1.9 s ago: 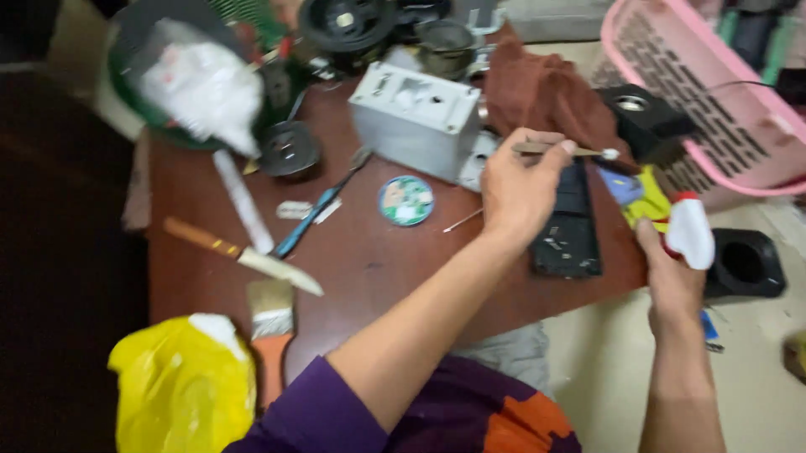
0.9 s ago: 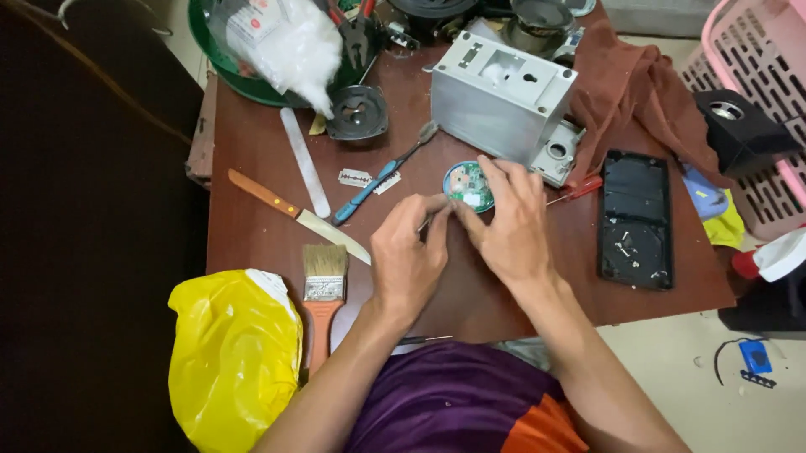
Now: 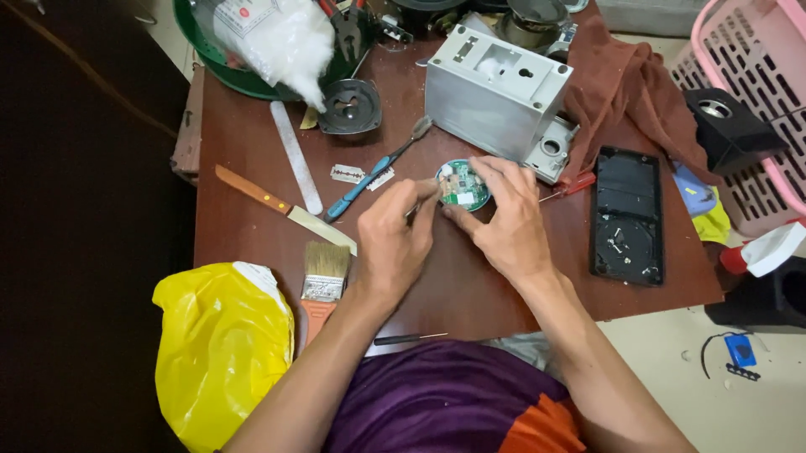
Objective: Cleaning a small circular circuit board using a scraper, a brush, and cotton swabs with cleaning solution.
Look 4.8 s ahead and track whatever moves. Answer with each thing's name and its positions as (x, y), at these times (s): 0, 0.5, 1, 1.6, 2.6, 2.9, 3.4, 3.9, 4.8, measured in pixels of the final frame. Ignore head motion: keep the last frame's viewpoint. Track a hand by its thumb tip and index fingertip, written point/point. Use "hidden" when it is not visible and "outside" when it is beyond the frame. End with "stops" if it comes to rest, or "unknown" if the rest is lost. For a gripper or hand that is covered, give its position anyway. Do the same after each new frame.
metal tweezers: (419, 204) (412, 197) (415, 195) (415, 209) (404, 204) (398, 196) (391, 190) (396, 190) (401, 194)
small white cotton wad: (445, 180) (443, 180) (444, 180) (444, 199) (452, 207) (449, 206) (444, 191) (447, 192) (449, 187)
left hand: (435, 193)/(438, 193) (429, 189)/(431, 191) (429, 189)/(429, 186) (431, 200)/(430, 201) (415, 197)/(411, 197) (408, 194)/(403, 191) (405, 184)/(398, 182) (406, 186)/(399, 182) (414, 192)/(412, 188)

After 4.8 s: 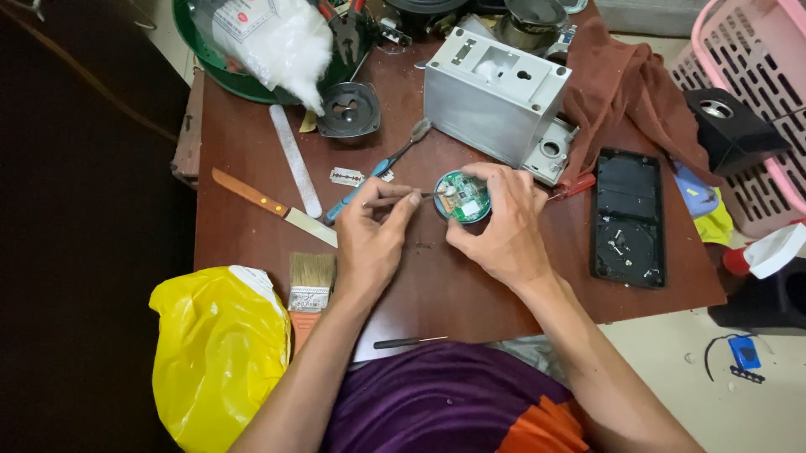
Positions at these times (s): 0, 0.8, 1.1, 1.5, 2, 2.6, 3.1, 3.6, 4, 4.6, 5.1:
metal tweezers: (401, 199) (398, 199) (398, 196) (395, 194) (391, 191) (396, 194) (396, 197) (398, 184) (398, 186) (409, 188) (577, 179)
small white cotton wad: (448, 191) (446, 192) (443, 187) (450, 197) (454, 192) (450, 195) (445, 190) (450, 183) (458, 187) (515, 176) (596, 160)
left hand: (413, 197)/(411, 192) (407, 192)/(406, 191) (406, 190)/(402, 188) (406, 190)/(401, 184) (404, 189)/(396, 181) (409, 191)/(402, 186) (414, 194)/(408, 189) (412, 178)/(405, 176) (414, 180)/(407, 177) (427, 188)/(421, 181) (596, 188)/(602, 205)
right hand: (453, 228)/(465, 175) (463, 232)/(464, 176) (467, 234)/(461, 175) (456, 224)/(468, 174) (469, 194)/(472, 192) (459, 207)/(464, 188) (446, 213)/(468, 168) (449, 214)/(470, 168) (448, 210)/(469, 172) (461, 198)/(472, 193) (515, 191)/(556, 177)

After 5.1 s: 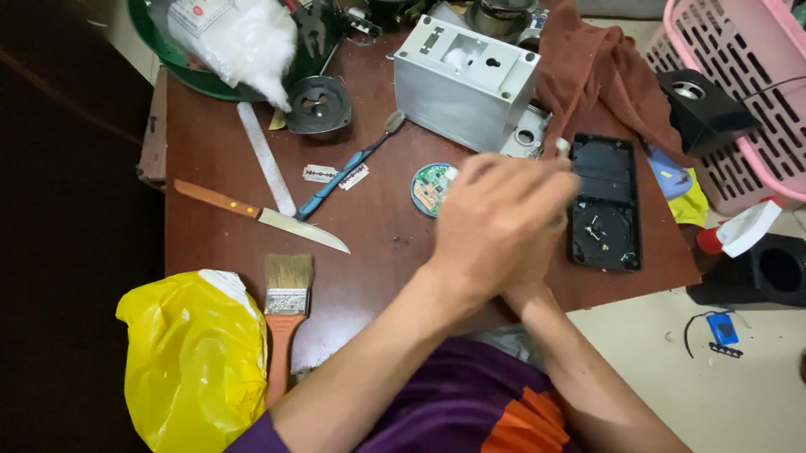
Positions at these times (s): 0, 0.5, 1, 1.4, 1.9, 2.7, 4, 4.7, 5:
metal tweezers: (544, 166) (587, 178) (580, 221) (580, 221) (580, 221) (580, 221) (587, 196) (585, 203) (584, 185)
small white cotton wad: (562, 146) (592, 167) (541, 192) stops
knife with wooden handle: (261, 215) (261, 215) (261, 215) (253, 220) (265, 216) (285, 214) stops
left hand: (561, 175)/(568, 192) (597, 220)/(604, 221) (354, 193)/(365, 182) (378, 273)/(367, 245) (381, 241)/(382, 222) (346, 234)/(337, 219) (390, 233)/(388, 230) (398, 233)/(396, 233) (412, 230)/(412, 228)
right hand: (488, 181)/(528, 165) (449, 193)/(470, 184) (420, 212)/(450, 162) (424, 203)/(448, 171) (434, 201)/(446, 181) (445, 188)/(453, 171) (576, 196)/(595, 192) (591, 211)/(594, 170) (590, 185)/(586, 197)

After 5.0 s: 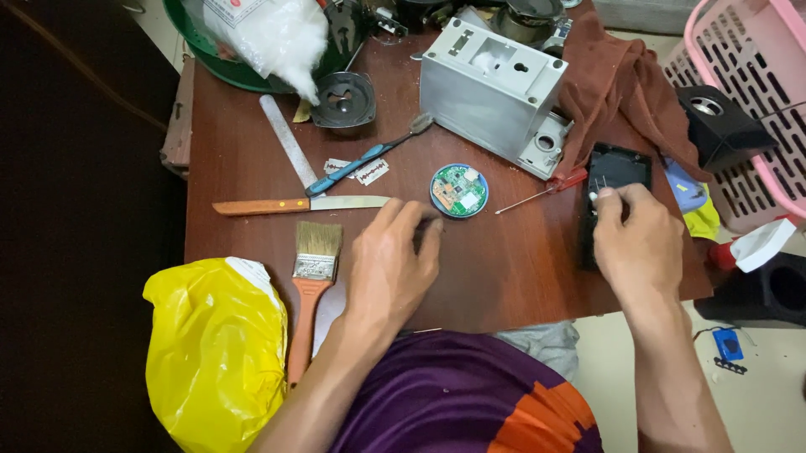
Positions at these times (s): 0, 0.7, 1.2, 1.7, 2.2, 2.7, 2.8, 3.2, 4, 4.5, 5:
metal tweezers: (604, 191) (425, 211) (391, 220) (403, 220) (405, 230) (405, 230) (407, 228) (409, 229) (411, 228) (409, 224) (423, 234)
round green circuit board in blue rim: (458, 190) (458, 190) (456, 190) (451, 205) stops
left hand: (435, 225)/(434, 224) (443, 220)/(444, 194) (423, 208)/(421, 204) (424, 210)/(417, 211) (426, 212)/(419, 219) (424, 210)/(417, 218) (423, 208)/(418, 217) (425, 211)/(419, 219) (424, 209)/(419, 217) (422, 206)/(415, 213) (429, 218)/(426, 221)
right hand: (611, 191)/(604, 203) (465, 193)/(463, 195) (435, 206)/(477, 156) (434, 225)/(452, 169) (432, 214)/(447, 193) (430, 211)/(449, 196) (426, 211)/(448, 196) (427, 212)/(447, 199) (428, 212)/(447, 198) (431, 214)/(447, 201) (437, 216)/(447, 199)

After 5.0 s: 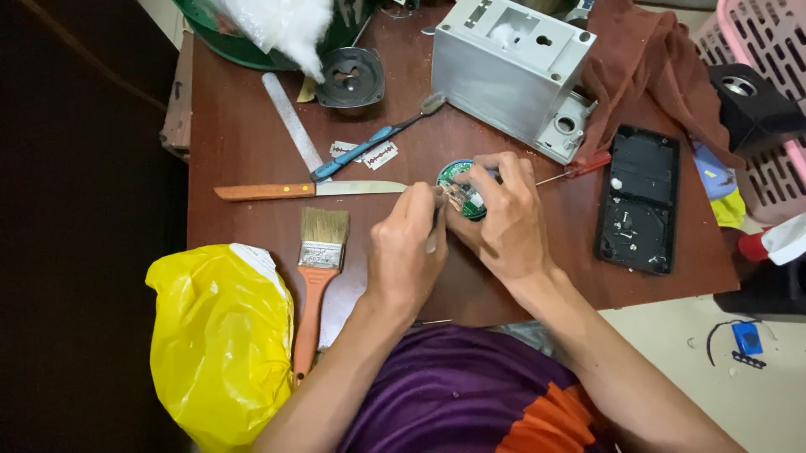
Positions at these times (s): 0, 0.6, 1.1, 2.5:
metal tweezers: (436, 223) (429, 220) (429, 214) (399, 168)
reddish-brown cloth: (645, 73) (645, 73) (645, 73) (664, 65)
left hand: (441, 205)/(439, 209) (440, 202)/(438, 207) (438, 195)/(435, 204) (406, 192)/(375, 191)
right hand: (449, 203)/(460, 185) (448, 201)/(461, 184) (442, 200)/(462, 185) (709, 98)/(703, 94)

